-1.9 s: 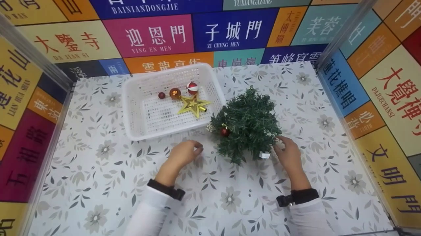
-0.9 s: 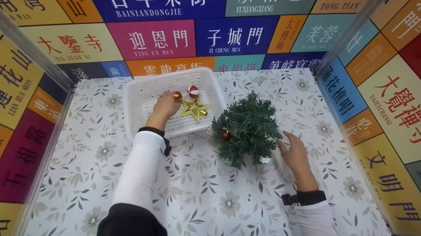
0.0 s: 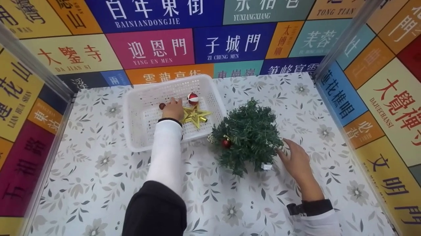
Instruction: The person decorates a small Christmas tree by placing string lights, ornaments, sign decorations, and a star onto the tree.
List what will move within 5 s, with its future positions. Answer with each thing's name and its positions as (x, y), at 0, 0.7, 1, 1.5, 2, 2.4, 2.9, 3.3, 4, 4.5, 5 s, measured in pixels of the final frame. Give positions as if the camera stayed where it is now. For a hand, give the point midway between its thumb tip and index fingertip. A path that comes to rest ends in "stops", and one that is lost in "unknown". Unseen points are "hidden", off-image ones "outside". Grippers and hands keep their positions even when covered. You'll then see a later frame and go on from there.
shiny gold ball ornament: hidden hidden (176, 109) (190, 115) (209, 152) (220, 175) (227, 186) (227, 187) (228, 188) (228, 191) (228, 192)
left hand: (184, 102) (180, 116) (183, 109) (198, 110) (219, 146) (229, 169) (236, 182) (236, 183) (237, 184) (237, 186) (236, 188)
right hand: (285, 142) (287, 138) (290, 135) (299, 133) (299, 150) (259, 176) (243, 180) (243, 182) (240, 190) (240, 188) (241, 184)

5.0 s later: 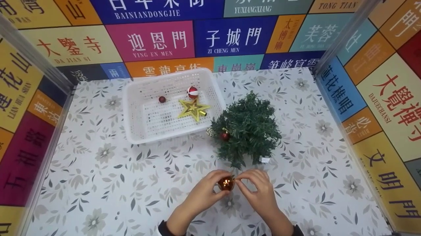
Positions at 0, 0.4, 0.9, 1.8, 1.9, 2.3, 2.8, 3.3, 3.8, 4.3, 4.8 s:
shiny gold ball ornament: (226, 184) (227, 184) (229, 184) (233, 181) (233, 182) (230, 178) (233, 173) (236, 174) (239, 170) (234, 172) (232, 171)
left hand: (234, 180) (235, 180) (240, 174) (239, 171) (239, 171) (234, 165) (235, 160) (238, 161) (238, 159) (236, 159) (233, 160)
right hand: (239, 176) (239, 176) (240, 175) (242, 173) (242, 172) (239, 169) (248, 166) (250, 164) (250, 161) (246, 162) (243, 161)

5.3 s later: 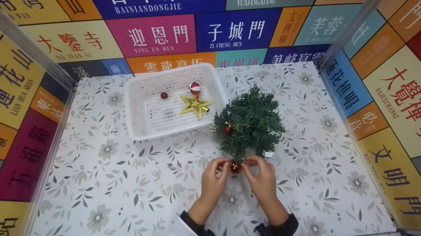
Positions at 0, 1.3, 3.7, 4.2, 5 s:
shiny gold ball ornament: (235, 168) (228, 146) stops
small green Christmas tree: (251, 123) (252, 124) (262, 126) stops
left hand: (235, 161) (250, 161) (243, 164) (210, 146) (167, 89)

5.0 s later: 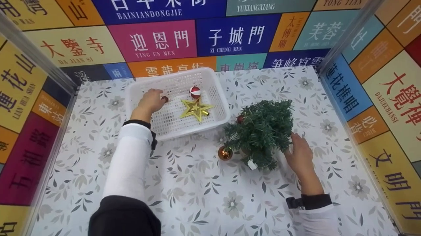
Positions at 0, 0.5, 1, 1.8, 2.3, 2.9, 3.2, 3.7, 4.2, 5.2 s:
red and white ball ornament: (195, 92) (195, 92) (195, 92) (195, 93) hidden hidden hidden hidden (202, 93) (226, 156)
left hand: (168, 93) (169, 102) (183, 97) (201, 96) (201, 97) (200, 92) (196, 97) (194, 100) (207, 91) (230, 154)
right hand: (294, 139) (291, 142) (291, 142) (286, 142) (289, 143) (292, 144) (291, 144) (291, 143) (301, 137) (276, 161)

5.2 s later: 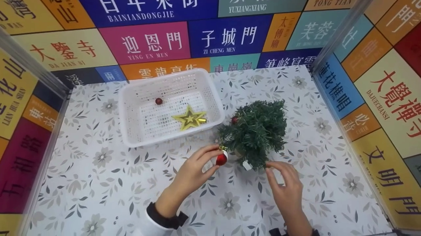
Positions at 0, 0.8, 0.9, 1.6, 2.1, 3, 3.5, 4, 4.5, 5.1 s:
red and white ball ornament: (220, 157) (225, 170) (225, 170) (226, 171) (230, 169) (235, 161) (245, 158) (244, 157) (246, 159) (240, 158)
left hand: (225, 156) (229, 170) (230, 170) (231, 171) (233, 163) (245, 149) (254, 139) (251, 138) (250, 143) (245, 149)
right hand: (271, 161) (237, 160) (237, 161) (240, 159) (238, 158) (250, 152) (262, 148) (263, 148) (257, 150) (251, 152)

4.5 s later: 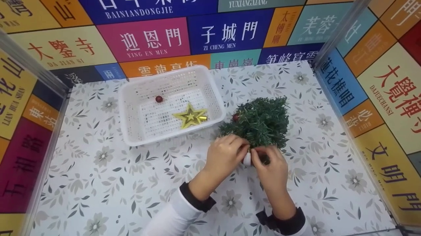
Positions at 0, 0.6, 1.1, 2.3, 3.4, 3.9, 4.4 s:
red and white ball ornament: (249, 158) (242, 158) (225, 128) stops
left hand: (251, 141) (246, 147) (236, 158) (248, 162) (242, 161) (243, 150) (233, 148)
right hand: (259, 147) (253, 150) (276, 147) (273, 139) (266, 144) (264, 153) (270, 151)

